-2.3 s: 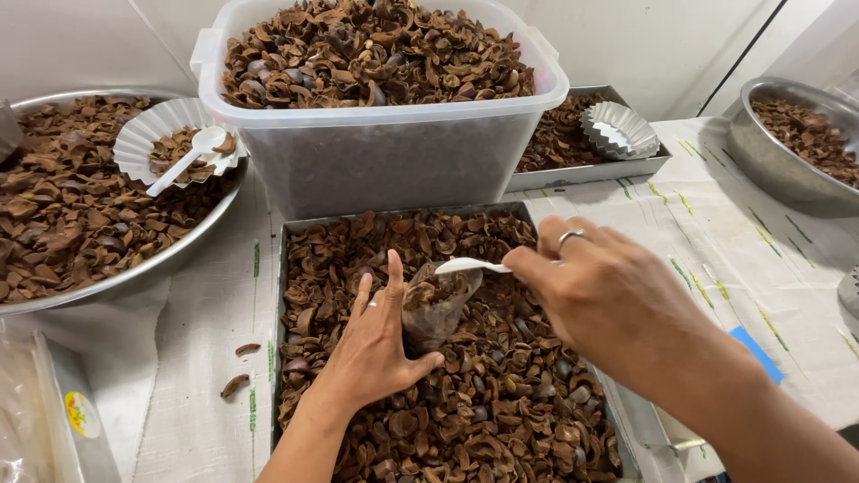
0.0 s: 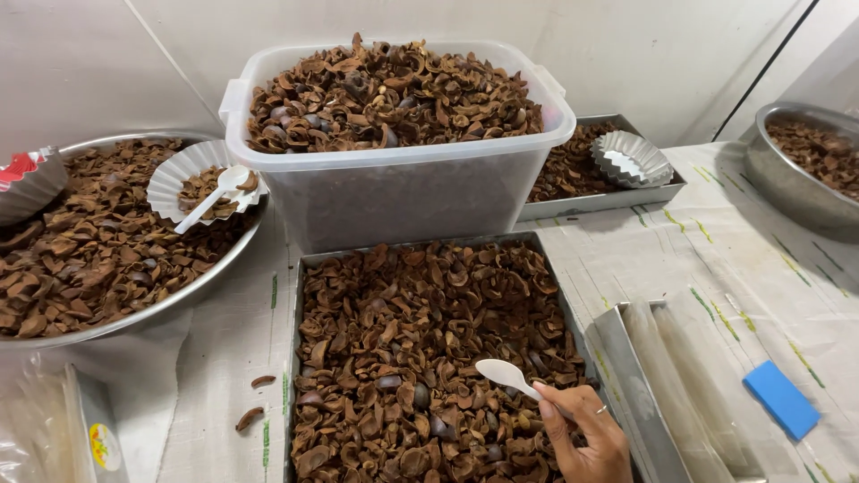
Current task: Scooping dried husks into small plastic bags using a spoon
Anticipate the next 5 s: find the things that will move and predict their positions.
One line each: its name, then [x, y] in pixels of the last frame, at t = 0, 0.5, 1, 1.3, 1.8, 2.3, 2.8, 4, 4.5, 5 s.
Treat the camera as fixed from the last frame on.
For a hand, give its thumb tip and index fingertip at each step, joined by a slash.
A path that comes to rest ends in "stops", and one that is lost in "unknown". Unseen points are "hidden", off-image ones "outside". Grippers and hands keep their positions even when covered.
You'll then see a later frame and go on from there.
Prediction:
white plastic spoon: [523, 386] [537, 377] [666, 370] [657, 386] [741, 392] [579, 373] [580, 321] [583, 383] [588, 399] [590, 361]
small clear plastic bag: hidden hidden hidden hidden [693, 367] [487, 355] [502, 368] [482, 388] stops
right hand: [546, 408]/[535, 384] [557, 400]/[551, 393] [655, 403]/[691, 406] [671, 411]/[689, 412] [736, 395]/[742, 399] [560, 382]/[558, 390] [539, 350]/[531, 293] [517, 397]/[505, 323] [511, 382]/[524, 327] [512, 376]/[500, 368]

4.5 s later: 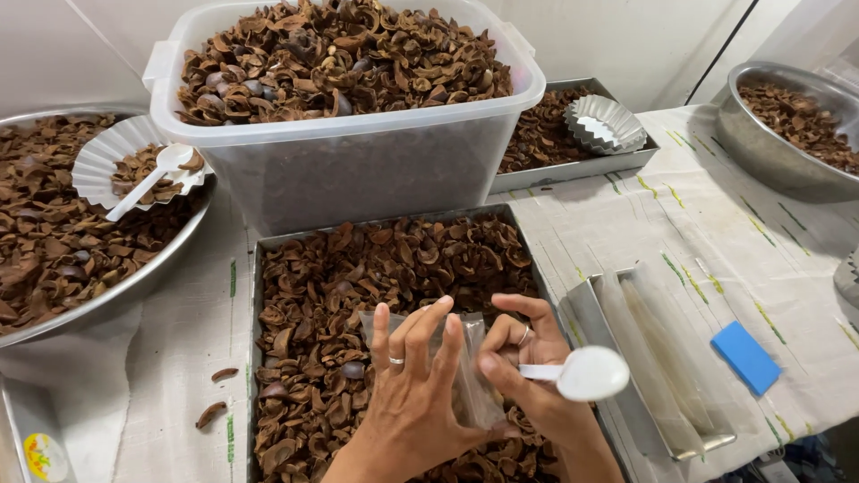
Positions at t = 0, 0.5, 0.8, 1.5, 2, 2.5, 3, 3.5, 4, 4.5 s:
white plastic spoon: [561, 374] [563, 335] [563, 355] [539, 380] [537, 354] [549, 367] [520, 319] [531, 325] [464, 320] [521, 291]
small clear plastic bag: [454, 369] [456, 375] [451, 371] [445, 369] [456, 378] [463, 382] [440, 370] [424, 352] [411, 341] [413, 334]
left hand: [519, 434]/[452, 317] [521, 447]/[438, 319] [510, 420]/[438, 317] [512, 410]/[462, 327] [509, 425]/[463, 339] [499, 420]/[476, 344] [483, 400]/[417, 299] [462, 388]/[408, 296] [454, 372]/[389, 281] [458, 371]/[384, 268]
right hand: [483, 362]/[495, 304] [484, 354]/[472, 347] [484, 364]/[470, 333] [474, 379]/[479, 304] [473, 366]/[469, 305] [484, 360]/[474, 330] [553, 326]/[543, 330] [541, 327]/[549, 326] [465, 320]/[469, 324] [550, 299]/[549, 307]

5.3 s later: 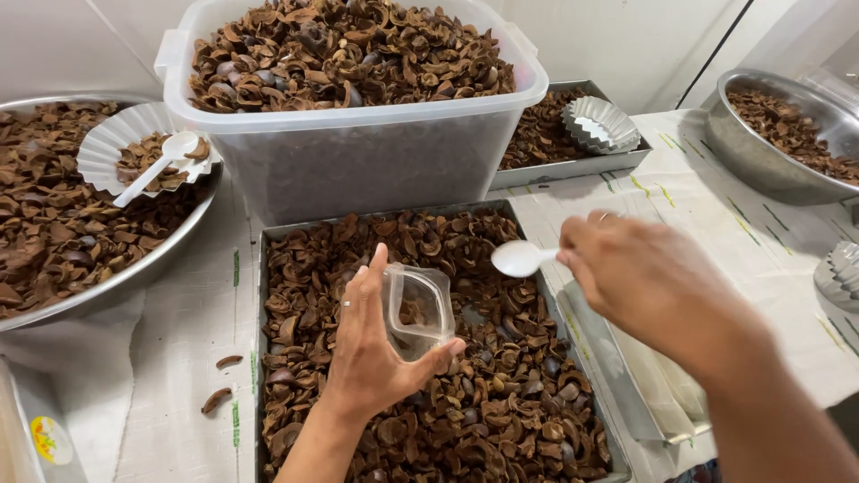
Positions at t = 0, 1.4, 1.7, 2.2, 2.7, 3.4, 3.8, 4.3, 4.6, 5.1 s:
white plastic spoon: [544, 255] [495, 260] [502, 240] [503, 285] [458, 282] [496, 257] [502, 227] [513, 258] [498, 279] [469, 285]
small clear plastic bag: [417, 314] [410, 310] [405, 307] [403, 307] [400, 305] [412, 309] stops
left hand: [460, 351]/[380, 254] [454, 345]/[364, 243] [449, 341]/[362, 246] [433, 332]/[360, 254] [437, 330]/[355, 250] [452, 345]/[364, 248] [453, 342]/[362, 248] [449, 335]/[362, 244] stops
right hand: [564, 267]/[577, 269] [529, 267]/[528, 271] [536, 257]/[541, 254] [535, 284]/[521, 279] [470, 284]/[471, 287] [536, 256]/[535, 259] [532, 240]/[549, 239] [545, 260]/[533, 253] [510, 281]/[513, 278] [484, 287]/[482, 291]

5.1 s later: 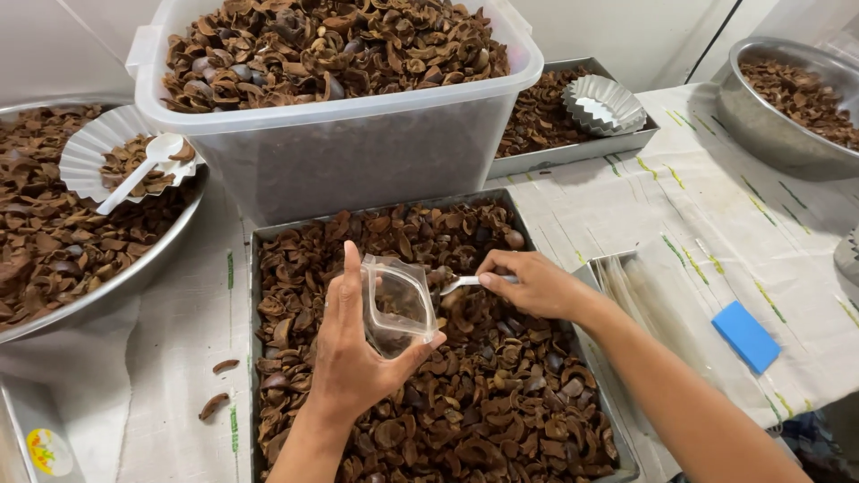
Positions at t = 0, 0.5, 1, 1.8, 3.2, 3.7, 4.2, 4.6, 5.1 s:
white plastic spoon: [466, 280] [493, 240] [465, 239] [487, 309] [473, 254] [535, 309] [456, 314] [482, 288] [469, 270]
small clear plastic bag: [397, 309] [402, 309] [402, 307] [398, 310] [407, 308] [404, 312] [404, 312] [408, 313] [416, 315]
left hand: [440, 340]/[345, 248] [446, 343]/[350, 246] [447, 343]/[351, 246] [433, 335]/[364, 252] [449, 343]/[364, 247] [437, 337]/[377, 253] [437, 335]/[380, 255] [443, 340]/[381, 253] [453, 352]/[384, 255]
right hand: [481, 282]/[480, 286] [527, 240]/[526, 245] [502, 249]/[523, 253] [485, 308]/[488, 312] [512, 266]/[529, 268] [543, 300]/[559, 317] [465, 314]/[467, 320] [515, 293]/[509, 301] [519, 274]/[530, 284]

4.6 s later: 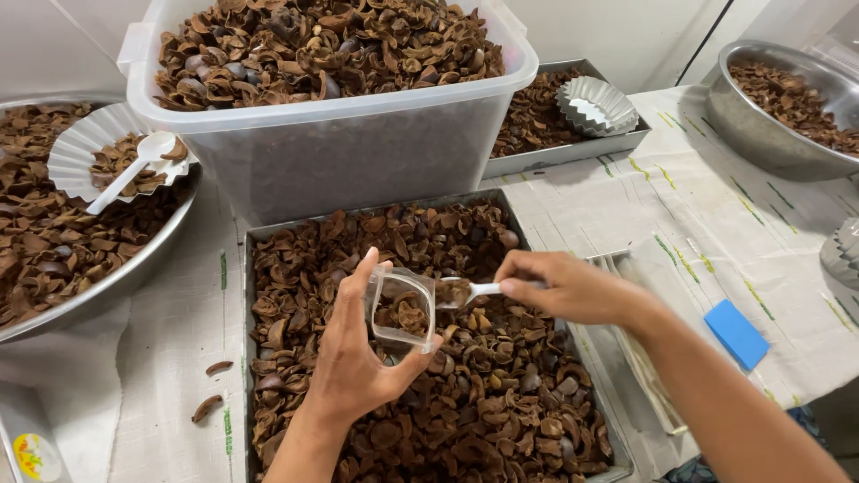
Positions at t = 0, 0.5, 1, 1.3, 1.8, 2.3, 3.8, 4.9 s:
white plastic spoon: [475, 290] [462, 272] [550, 287] [477, 297] [474, 286] [482, 270] [485, 292] [458, 311]
small clear plastic bag: [401, 315] [409, 317] [392, 312] [395, 312] [404, 319] [409, 317] [386, 307] [363, 313]
left hand: [437, 342]/[373, 255] [446, 354]/[376, 256] [422, 330]/[372, 263] [426, 333]/[376, 262] [435, 340]/[386, 262] [444, 349]/[380, 255] [429, 328]/[363, 253] [403, 330]/[344, 269]
right hand: [508, 294]/[502, 302] [512, 276]/[523, 286] [570, 282]/[575, 302] [487, 298]/[493, 305] [502, 291]/[497, 298] [515, 276]/[522, 281] [503, 311]/[501, 296] [461, 309]/[460, 317]

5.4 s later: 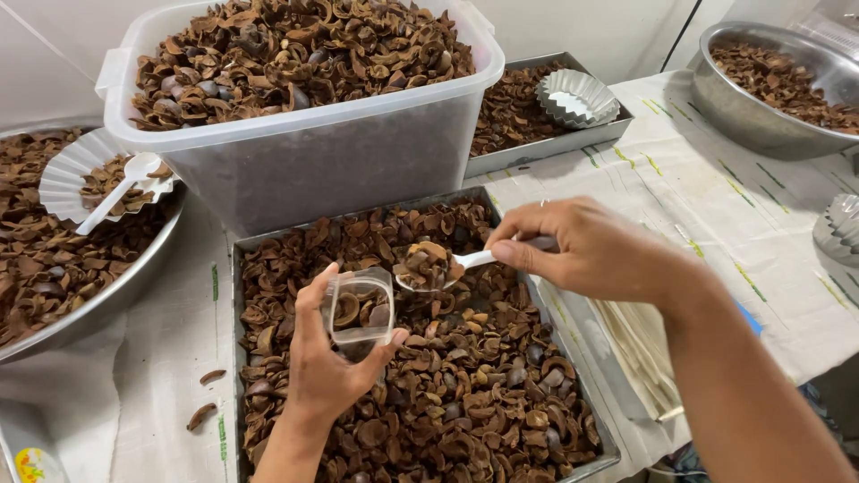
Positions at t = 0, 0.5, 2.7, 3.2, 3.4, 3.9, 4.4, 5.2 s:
white plastic spoon: [463, 262] [420, 284] [589, 332] [635, 307] [645, 305] [703, 305] [488, 315] [489, 344]
small clear plastic bag: [360, 317] [381, 314] hidden hidden hidden hidden hidden hidden
small clear plastic bag: hidden hidden hidden hidden [645, 295] [543, 295] [364, 301] [413, 311]
right hand: [496, 262]/[490, 263] [477, 281]/[455, 284] [595, 357]/[623, 352] [642, 329]/[674, 317] [662, 325]/[682, 317] [625, 293]/[615, 301] [446, 338]/[430, 339] [438, 356]/[449, 363]

